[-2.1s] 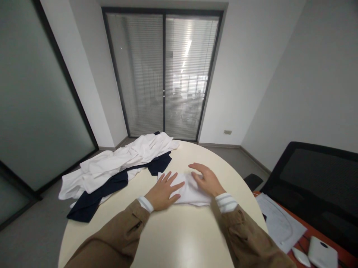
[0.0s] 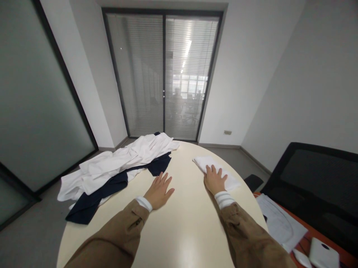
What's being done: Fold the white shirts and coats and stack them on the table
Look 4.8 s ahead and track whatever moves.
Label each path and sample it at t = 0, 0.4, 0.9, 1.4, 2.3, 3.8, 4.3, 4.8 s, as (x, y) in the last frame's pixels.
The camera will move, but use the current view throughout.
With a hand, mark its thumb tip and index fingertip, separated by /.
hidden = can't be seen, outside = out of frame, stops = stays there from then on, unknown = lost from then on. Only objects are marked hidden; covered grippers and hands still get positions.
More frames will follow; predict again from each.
white long-sleeved shirt: (128, 158) (128, 158) (128, 158) (129, 155) (151, 171) (161, 167) stops
left hand: (173, 189)/(172, 178) (173, 189)/(172, 179) (141, 168)/(139, 161) (144, 167)/(149, 159) (177, 183)/(174, 171) (142, 168)/(133, 154) (158, 169)/(150, 159) (162, 176)/(164, 174)
right hand: (207, 175)/(207, 166) (207, 167)/(211, 162) (207, 166)/(211, 160) (207, 167)/(210, 161) (178, 172)/(173, 168) unknown

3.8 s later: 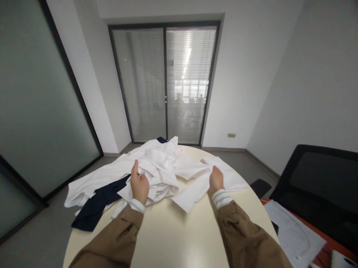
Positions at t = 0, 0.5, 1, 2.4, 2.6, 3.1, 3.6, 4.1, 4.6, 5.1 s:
white long-sleeved shirt: (163, 172) (163, 173) (163, 172) (179, 175) (178, 178) (182, 172) (182, 173) (183, 180) (183, 182) (184, 176)
left hand: (145, 173)/(136, 160) (160, 175)/(153, 164) (164, 181)/(166, 179) unknown

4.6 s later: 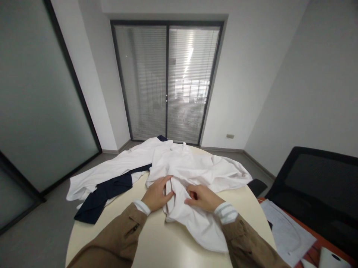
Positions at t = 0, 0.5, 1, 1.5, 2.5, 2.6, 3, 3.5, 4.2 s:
white long-sleeved shirt: (185, 179) (186, 174) (186, 174) (189, 180) (182, 202) (181, 204) (178, 205) stops
left hand: (171, 192)/(174, 176) (178, 205)/(175, 174) (180, 201)/(196, 191) (164, 182)/(170, 181) (150, 178)/(150, 173) (153, 180)/(152, 173) (151, 172)/(151, 167) (152, 174)/(152, 167) (146, 171)/(145, 165)
right hand: (186, 201)/(190, 198) (198, 178)/(197, 179) unknown

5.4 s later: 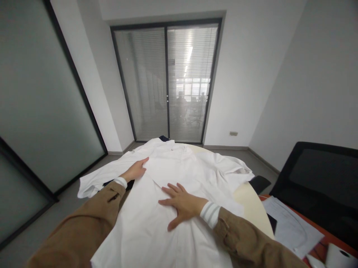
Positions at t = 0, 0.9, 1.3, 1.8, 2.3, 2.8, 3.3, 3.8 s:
left hand: (148, 170)/(150, 161) (148, 171)/(147, 171) (158, 171)/(157, 167) (163, 177)/(163, 170) (162, 178)/(163, 171) (163, 179)/(163, 171) (162, 178)/(162, 170) (159, 177)/(160, 170)
right hand: (171, 234)/(158, 201) outside/(114, 266) (154, 225)/(152, 200) (197, 203)/(191, 191) (183, 177)/(189, 177) (193, 177)/(193, 179) (243, 167)/(261, 173) (246, 173)/(260, 173)

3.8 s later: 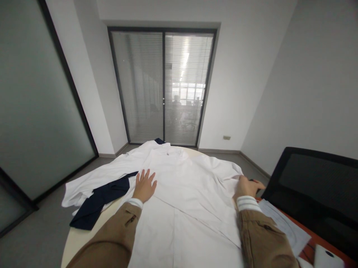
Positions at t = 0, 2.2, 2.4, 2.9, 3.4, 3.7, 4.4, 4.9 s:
right hand: (241, 177)/(255, 177) (287, 140)/(279, 134) (266, 135)/(261, 130) (207, 153)/(209, 150) (192, 165)/(191, 162) (213, 167)/(216, 162) (216, 175)/(213, 162) (223, 176)/(220, 171)

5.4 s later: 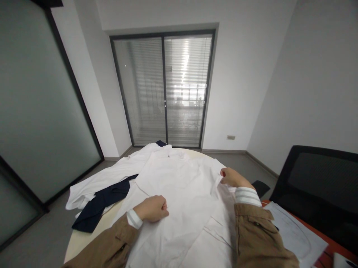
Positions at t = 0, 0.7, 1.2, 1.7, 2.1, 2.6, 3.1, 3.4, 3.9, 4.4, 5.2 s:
left hand: (166, 213)/(162, 214) (155, 194)/(152, 193) (149, 196)/(149, 192) (156, 186)/(151, 186) (169, 185)/(168, 186) (166, 190)/(164, 190) (158, 203)/(152, 198) (142, 215)/(145, 210) (153, 200)/(145, 203) (158, 192)/(155, 194) (150, 196)/(147, 193)

